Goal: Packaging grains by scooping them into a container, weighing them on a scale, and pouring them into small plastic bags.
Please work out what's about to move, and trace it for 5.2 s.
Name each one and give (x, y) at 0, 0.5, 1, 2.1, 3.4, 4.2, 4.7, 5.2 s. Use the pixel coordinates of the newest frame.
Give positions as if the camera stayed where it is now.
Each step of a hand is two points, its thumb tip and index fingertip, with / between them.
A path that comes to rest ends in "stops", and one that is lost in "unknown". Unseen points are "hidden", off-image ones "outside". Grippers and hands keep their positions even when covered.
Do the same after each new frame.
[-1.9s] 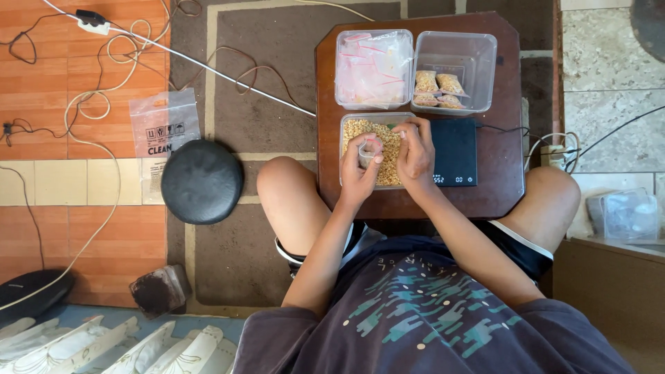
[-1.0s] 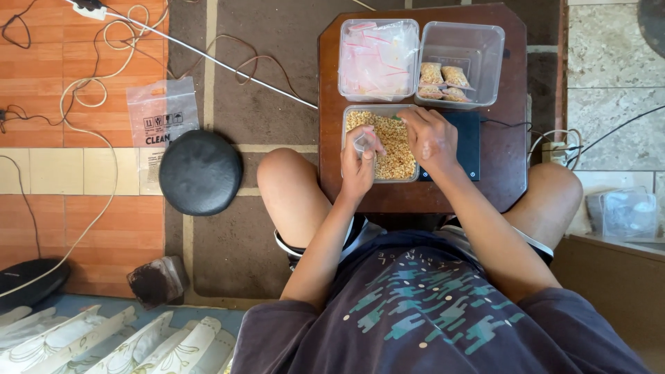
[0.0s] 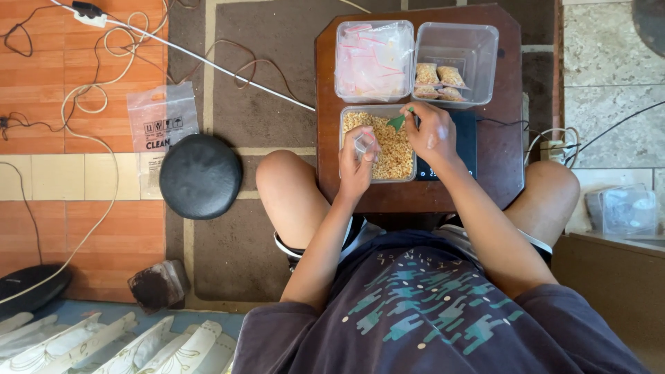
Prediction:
green plastic spoon: (401, 119) (408, 119) (412, 112) (399, 117) (412, 117) (387, 130) (397, 125) (404, 121)
left hand: (369, 156)/(371, 130) (370, 153)/(372, 129) (379, 151)/(376, 129) (382, 150)/(372, 130) (385, 152)/(373, 131) (385, 154)/(373, 134) (381, 150)/(371, 131) (381, 148)/(373, 130)
right hand: (410, 111)/(404, 112) (425, 110)/(414, 110) (432, 100)/(419, 101) (406, 115)/(399, 115) (429, 105)/(417, 106) (400, 119)/(389, 123) (402, 121)/(397, 119) (409, 116)/(405, 116)

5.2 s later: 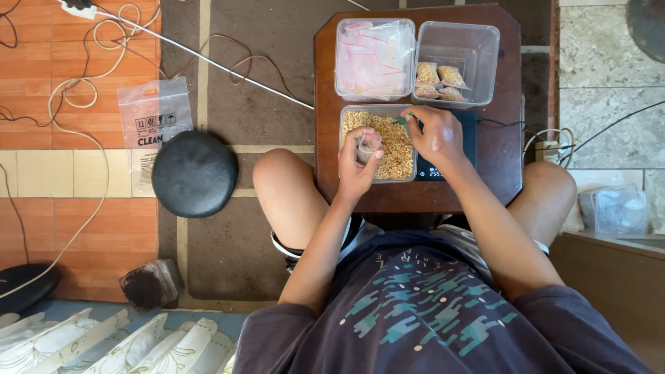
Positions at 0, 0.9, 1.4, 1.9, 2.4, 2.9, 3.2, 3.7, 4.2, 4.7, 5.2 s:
green plastic spoon: (403, 121) (397, 132) (392, 141) (388, 127) (397, 130) (399, 119) (403, 118) (409, 121) (402, 120) (406, 119) (411, 116)
right hand: (409, 116)/(404, 115) (402, 138)/(395, 133) (404, 146)/(397, 149) (402, 138)/(392, 136) (410, 138)/(401, 136) (403, 120)/(400, 117) (416, 114)/(408, 110) (427, 112)/(416, 110) (415, 116)/(406, 111) (421, 112)/(411, 110) (432, 105)/(419, 105)

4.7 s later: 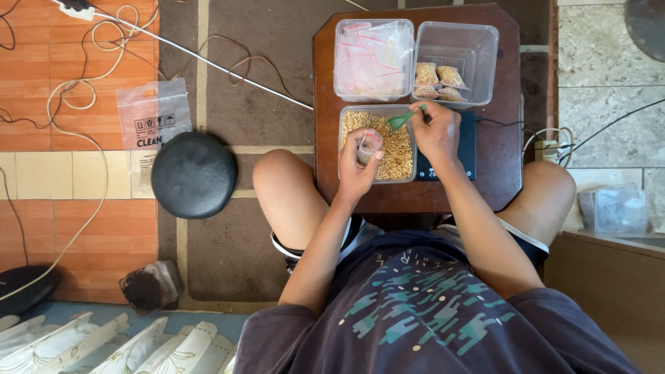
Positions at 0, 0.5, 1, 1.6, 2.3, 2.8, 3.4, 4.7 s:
green plastic spoon: (404, 118) (410, 116) (411, 116) (396, 130) (391, 131) (404, 116) (400, 119) (406, 117)
right hand: (419, 111)/(410, 110) (430, 104)/(417, 104) (432, 105)/(419, 102) (415, 120)/(401, 119) (406, 123)/(393, 125) (415, 118)/(406, 114) (407, 120)/(404, 117) (425, 108)/(414, 107)

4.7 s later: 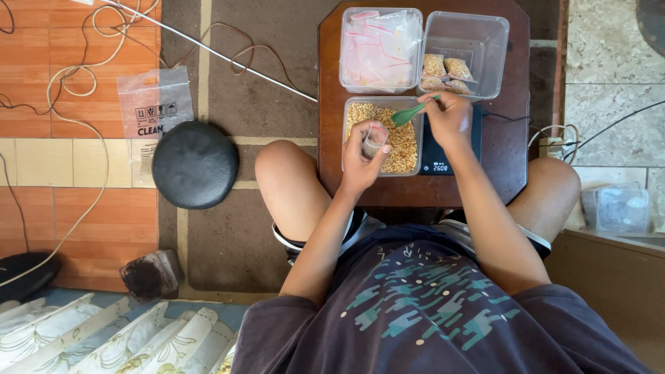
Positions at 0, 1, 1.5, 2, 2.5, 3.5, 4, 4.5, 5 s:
green plastic spoon: (412, 111) (397, 127) (396, 128) (411, 114) (404, 116) (419, 115) (402, 125) stops
right hand: (431, 103)/(420, 101) (416, 116)/(401, 115) (413, 119)/(398, 118) (430, 108)/(413, 108) (412, 116)/(406, 112) (440, 103)/(426, 103) (421, 113)/(409, 115) stops

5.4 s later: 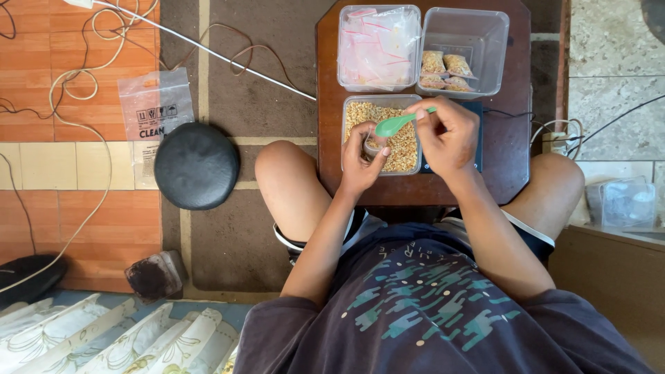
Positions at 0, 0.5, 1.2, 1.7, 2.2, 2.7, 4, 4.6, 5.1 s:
green plastic spoon: (402, 121) (410, 109) (403, 113) (406, 113) (413, 108) (421, 106) (395, 127) (408, 110) (404, 112)
right hand: (423, 109)/(409, 111) (423, 107)/(412, 103) (413, 109)/(407, 107) (418, 106)/(410, 106) (431, 100)/(419, 99) (442, 97)/(429, 94) (412, 116)/(395, 117) (418, 108)/(409, 105) (415, 108)/(407, 106)

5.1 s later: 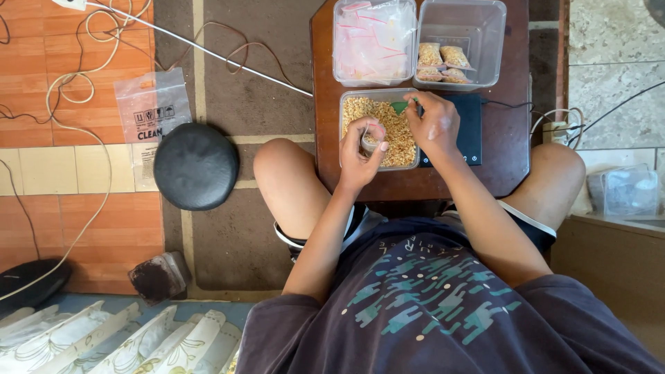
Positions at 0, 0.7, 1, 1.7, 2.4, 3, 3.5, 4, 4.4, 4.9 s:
green plastic spoon: (402, 106) (409, 102) (414, 95) (414, 95) (404, 107) (408, 104) (415, 104) (406, 113) (396, 120) (418, 95)
right hand: (413, 101)/(405, 99) (428, 94)/(417, 91) (434, 85)/(420, 84) (432, 85)/(416, 83) (417, 101)/(409, 99) (426, 98)/(415, 97) (437, 94)/(424, 93) (425, 101)/(413, 102) (413, 110)/(399, 112) (436, 86)/(422, 89)

